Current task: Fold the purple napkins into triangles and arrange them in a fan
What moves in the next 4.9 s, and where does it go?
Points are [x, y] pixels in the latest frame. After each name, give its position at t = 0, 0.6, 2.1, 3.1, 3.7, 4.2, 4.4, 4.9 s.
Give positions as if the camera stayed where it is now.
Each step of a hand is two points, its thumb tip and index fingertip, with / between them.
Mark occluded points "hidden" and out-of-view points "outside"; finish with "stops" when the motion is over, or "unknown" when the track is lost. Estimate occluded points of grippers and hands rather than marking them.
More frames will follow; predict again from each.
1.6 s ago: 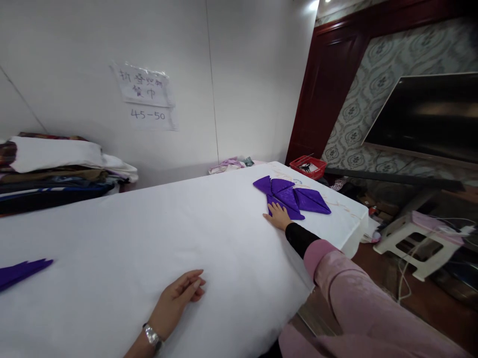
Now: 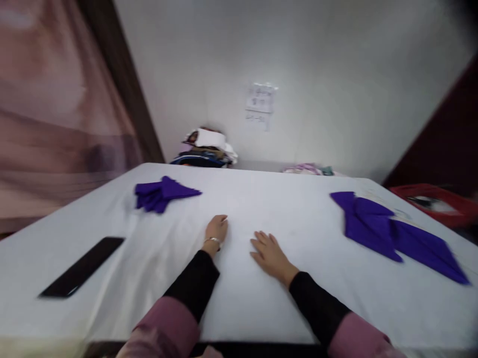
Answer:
purple cloth napkin: [175, 189] [175, 189] [209, 212] [248, 232] [252, 234] [260, 229] stops
left hand: [223, 220]/[225, 218] [191, 212]/[183, 203] [207, 213]/[211, 211] [241, 229]/[242, 217] [249, 236]/[252, 221] [248, 236]/[249, 230] [247, 235]/[248, 235] [240, 231]/[238, 232]
right hand: [253, 254]/[250, 242] [256, 258]/[249, 248] [256, 252]/[253, 240] [266, 235]/[264, 234] [267, 235]/[266, 238] [289, 220]/[281, 218] stops

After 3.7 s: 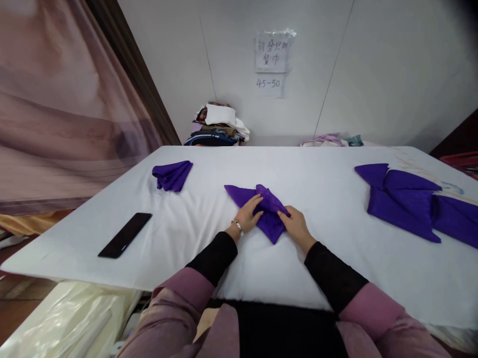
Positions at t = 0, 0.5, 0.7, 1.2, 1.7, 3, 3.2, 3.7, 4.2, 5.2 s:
purple cloth napkin: [265, 210] [273, 205] [273, 204] [273, 205] [272, 213] [270, 213] [271, 218] [268, 212] [268, 208] [269, 234]
left hand: [261, 212]/[263, 198] [260, 211]/[261, 206] [259, 211]/[260, 211] [251, 208]/[249, 208] [266, 224]/[267, 218] [254, 214]/[249, 214] [261, 222]/[261, 215] [262, 220]/[263, 210] [246, 203]/[248, 199] [259, 214]/[249, 202]
right hand: [278, 211]/[277, 214] [302, 196]/[294, 195] [304, 195]/[292, 195] [304, 195]/[294, 195] [299, 197]/[294, 195] [300, 199]/[298, 196] [297, 202]/[297, 193] [268, 226]/[268, 210] [294, 203]/[294, 207] [312, 246]/[294, 223]

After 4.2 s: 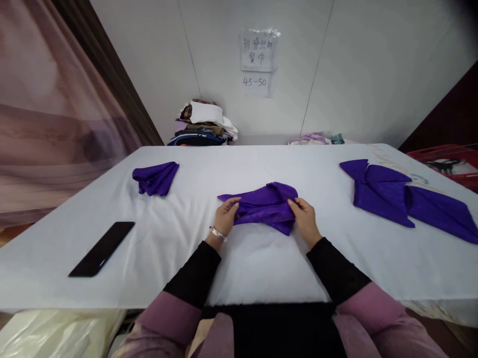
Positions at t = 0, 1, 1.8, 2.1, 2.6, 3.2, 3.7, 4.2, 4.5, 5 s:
purple cloth napkin: [264, 207] [266, 232] [266, 230] [266, 233] [266, 214] [285, 165] [278, 205] [281, 207] [279, 218] [279, 221]
left hand: [240, 204]/[242, 199] [254, 214]/[242, 202] [208, 221]/[204, 228] [214, 222]/[219, 227] [221, 186]/[222, 186] [219, 148]/[214, 140] [229, 201]/[223, 197] [249, 235]/[250, 217] [241, 244]/[240, 231] [240, 273]/[244, 258]
right hand: [289, 201]/[288, 205] [308, 241]/[289, 220] [346, 226]/[343, 223] [334, 226]/[332, 230] [321, 193]/[320, 196] [361, 182]/[353, 182] [330, 228]/[329, 231] [335, 226]/[335, 228] [342, 241]/[345, 245] [350, 243]/[350, 235]

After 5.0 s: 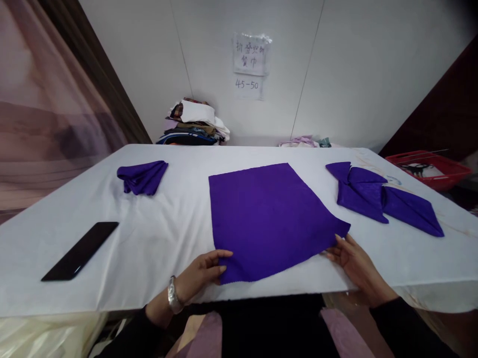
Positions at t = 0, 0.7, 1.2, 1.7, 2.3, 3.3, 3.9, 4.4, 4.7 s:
purple cloth napkin: [267, 219] [265, 219] [250, 215] [234, 208] [232, 208] [238, 206] [250, 229] [243, 234] [241, 235]
left hand: [228, 269]/[233, 256] [228, 274]/[230, 275] [220, 281]/[216, 288] [216, 288]/[226, 273] [220, 260]/[211, 268] [222, 252]/[230, 242] [177, 251]/[181, 245] [171, 257]/[169, 252] [165, 262]/[163, 257]
right hand: [332, 238]/[332, 231] [336, 229]/[335, 224] [292, 185]/[289, 182] [229, 179]/[227, 182] [209, 183]/[208, 178] [273, 181]/[280, 171] [312, 248]/[312, 230] [258, 196]/[255, 195] [249, 191]/[249, 190]

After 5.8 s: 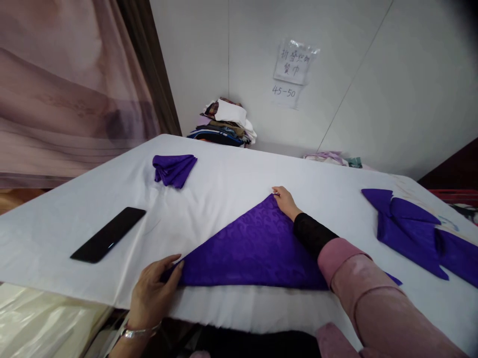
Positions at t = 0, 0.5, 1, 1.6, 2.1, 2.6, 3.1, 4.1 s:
purple cloth napkin: [258, 251] [261, 248] [261, 251] [264, 238] [264, 228] [264, 229] [263, 227] [277, 225]
left hand: [182, 264]/[179, 257] [174, 270]/[180, 261] [176, 268]/[181, 260] [193, 240]/[188, 247] [193, 221]/[192, 219] [196, 221]/[193, 219] [196, 220]/[194, 219] [254, 234]/[256, 219]
right hand: [276, 196]/[271, 190] [274, 197]/[268, 191] [271, 198]/[272, 201] [277, 189]/[276, 188] [278, 188]/[276, 182] [278, 187]/[276, 183] [282, 187]/[279, 183] [259, 267]/[259, 238]

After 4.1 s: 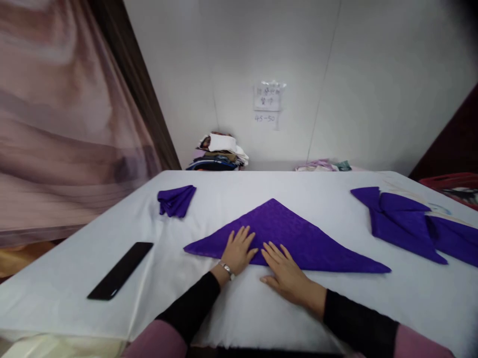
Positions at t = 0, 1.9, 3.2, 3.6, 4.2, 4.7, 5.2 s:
left hand: [255, 249]/[255, 234] [259, 250]/[255, 234] [254, 247]/[254, 231] [256, 245]/[255, 231] [266, 248]/[261, 232] [296, 255]/[286, 233] [262, 251]/[252, 232]

